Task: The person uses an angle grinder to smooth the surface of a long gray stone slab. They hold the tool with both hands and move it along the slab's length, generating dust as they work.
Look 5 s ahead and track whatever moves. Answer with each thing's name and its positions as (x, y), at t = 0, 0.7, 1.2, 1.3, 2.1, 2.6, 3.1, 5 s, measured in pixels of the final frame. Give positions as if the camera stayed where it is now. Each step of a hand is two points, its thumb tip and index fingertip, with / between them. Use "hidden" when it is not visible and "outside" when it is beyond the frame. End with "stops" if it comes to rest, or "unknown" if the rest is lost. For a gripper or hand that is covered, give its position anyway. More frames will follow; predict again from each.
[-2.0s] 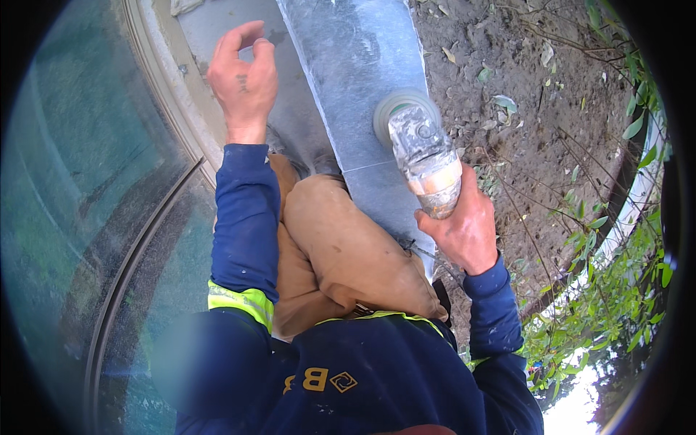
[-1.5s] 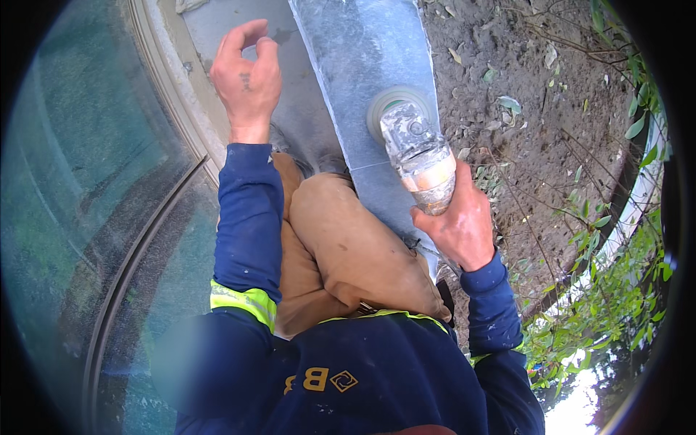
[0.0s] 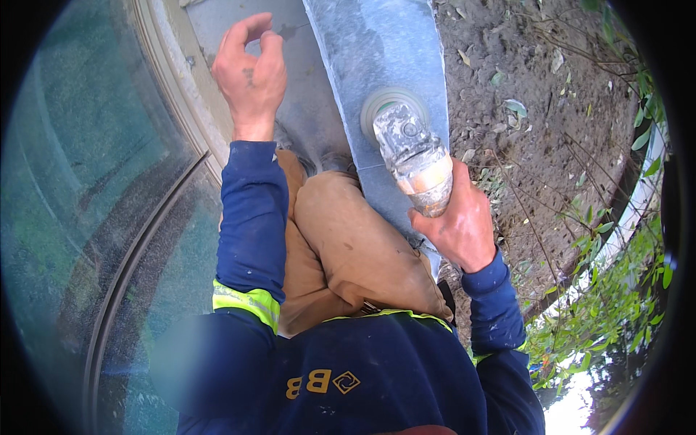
dusty angle grinder: (419, 165) (418, 160) (420, 150) (415, 150) (415, 156) (404, 136) (405, 117) (402, 72)
right hand: (417, 208)/(444, 162) (414, 205)/(442, 156) (415, 195)/(443, 150) (413, 195)/(440, 149) (410, 199)/(438, 152) (406, 181)/(430, 131) (405, 163)/(434, 113) (394, 123)/(426, 80)

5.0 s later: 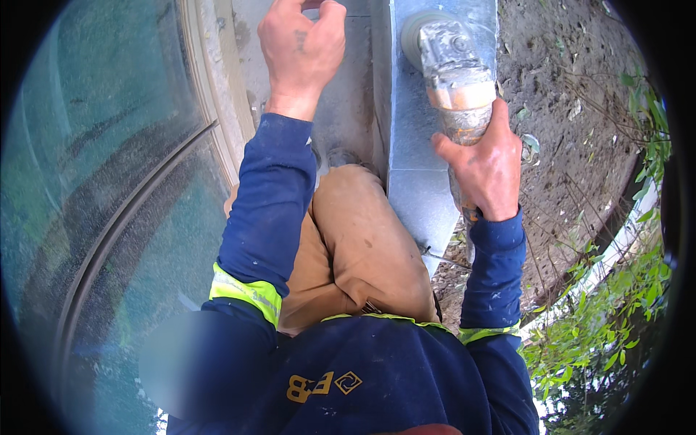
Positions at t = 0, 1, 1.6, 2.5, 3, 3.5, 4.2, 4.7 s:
dusty angle grinder: (460, 89) (456, 100) (454, 99) (470, 117) (464, 120) (447, 124) (449, 124) (458, 126)
right hand: (442, 133)/(478, 102) (443, 144)/(479, 108) (444, 144)/(479, 106) (448, 158)/(484, 129) (440, 163)/(477, 135) stops

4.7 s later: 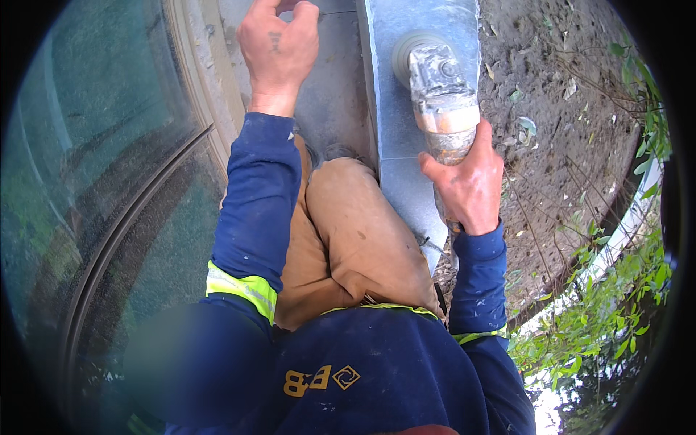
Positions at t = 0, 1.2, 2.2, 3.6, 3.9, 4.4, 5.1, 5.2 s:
dusty angle grinder: (447, 111) (446, 108) (435, 111) (447, 111) (457, 108) (457, 112) (461, 122) (453, 120)
right hand: (427, 154)/(464, 117) (428, 153)/(467, 118) (423, 155)/(463, 123) (429, 159)/(465, 126) (437, 154)/(475, 123) (437, 157)/(477, 123) (442, 163)/(480, 129) (439, 163)/(475, 128)

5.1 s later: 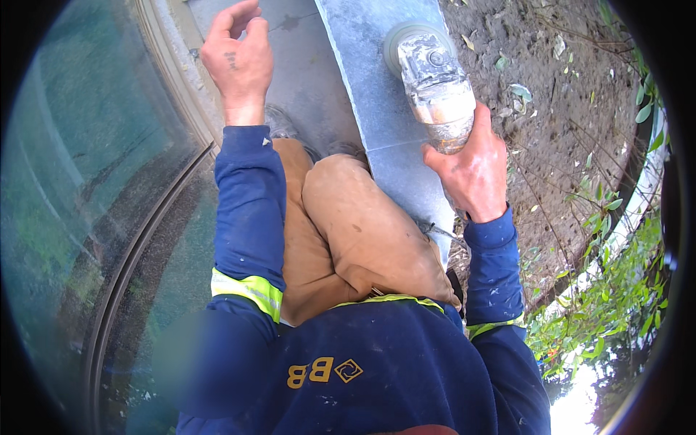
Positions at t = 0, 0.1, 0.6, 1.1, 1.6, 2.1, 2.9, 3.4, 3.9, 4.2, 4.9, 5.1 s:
dusty angle grinder: (440, 99) (432, 98) (427, 109) (430, 92) (415, 97) (449, 97) (460, 91) (453, 94) (443, 96) (442, 102) (439, 102) (437, 106)
left hand: (250, 18)/(250, 4) (251, 18)/(251, 4) (246, 20)/(246, 6) (249, 19)/(248, 4) (246, 21)/(246, 10) (252, 20)/(249, 8) (279, 11)/outside (256, 20)/(253, 7) (254, 21)/(251, 7) stops
right hand: (428, 145)/(462, 103) (425, 146)/(457, 103) (423, 153)/(455, 108) (421, 140)/(454, 97) (415, 142)/(446, 95) (433, 141)/(463, 99) (444, 137)/(479, 103) (433, 142)/(471, 108) (432, 143)/(468, 105) (432, 149)/(468, 109) stops

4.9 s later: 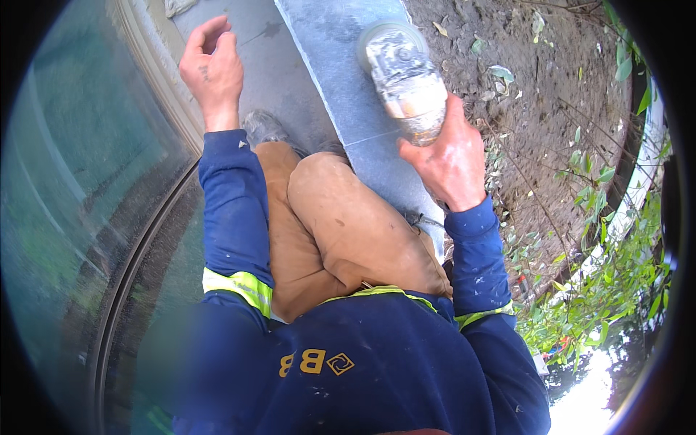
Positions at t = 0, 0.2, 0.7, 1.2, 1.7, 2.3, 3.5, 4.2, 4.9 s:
dusty angle grinder: (411, 91) (410, 95) (416, 87) (403, 97) (408, 97) (424, 94) (422, 98) (418, 104) (450, 102)
left hand: (223, 34)/(222, 19) (223, 34)/(221, 19) (237, 41)/(235, 24) (237, 41)/(233, 23) (238, 38)/(233, 22) outside (214, 51)/(217, 35) (210, 52)/(214, 37) (207, 54)/(211, 39)
right hand: (405, 140)/(439, 98) (403, 141)/(438, 98) (408, 136)/(440, 95) (402, 142)/(432, 99) (404, 142)/(435, 98) (410, 141)/(441, 104) (410, 144)/(444, 103) (409, 147)/(441, 105) (430, 147)/(463, 113)

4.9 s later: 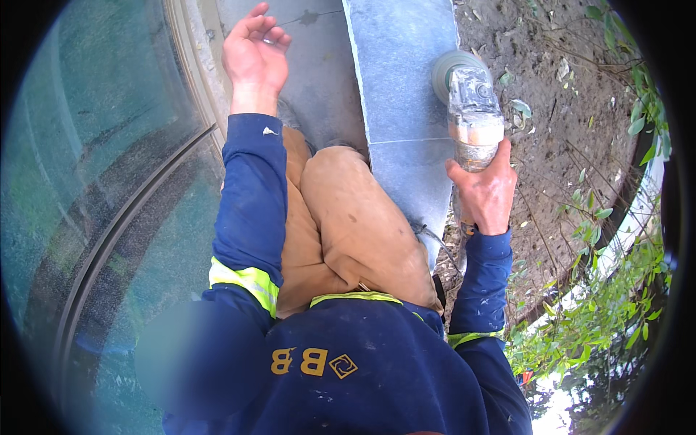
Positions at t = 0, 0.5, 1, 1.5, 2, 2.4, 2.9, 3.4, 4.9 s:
dusty angle grinder: (476, 124) (449, 139) (459, 143) (440, 134) (431, 130) (419, 131) (429, 129) (429, 128) (466, 166)
left hand: (253, 21)/(259, 8) (251, 21)/(256, 8) (247, 21)/(253, 9) (250, 20)/(255, 9) (242, 16)/(246, 7) (237, 16)/(241, 6) (236, 16)/(239, 6) (239, 14)/(243, 5) (249, 100)/(242, 81)
right hand: (450, 162)/(486, 137) (434, 177)/(471, 142) (440, 180)/(477, 146) (430, 172)/(463, 136) (425, 167)/(458, 133) (413, 166)/(447, 134) (417, 166)/(451, 132) (416, 166)/(449, 130) (445, 199)/(480, 176)

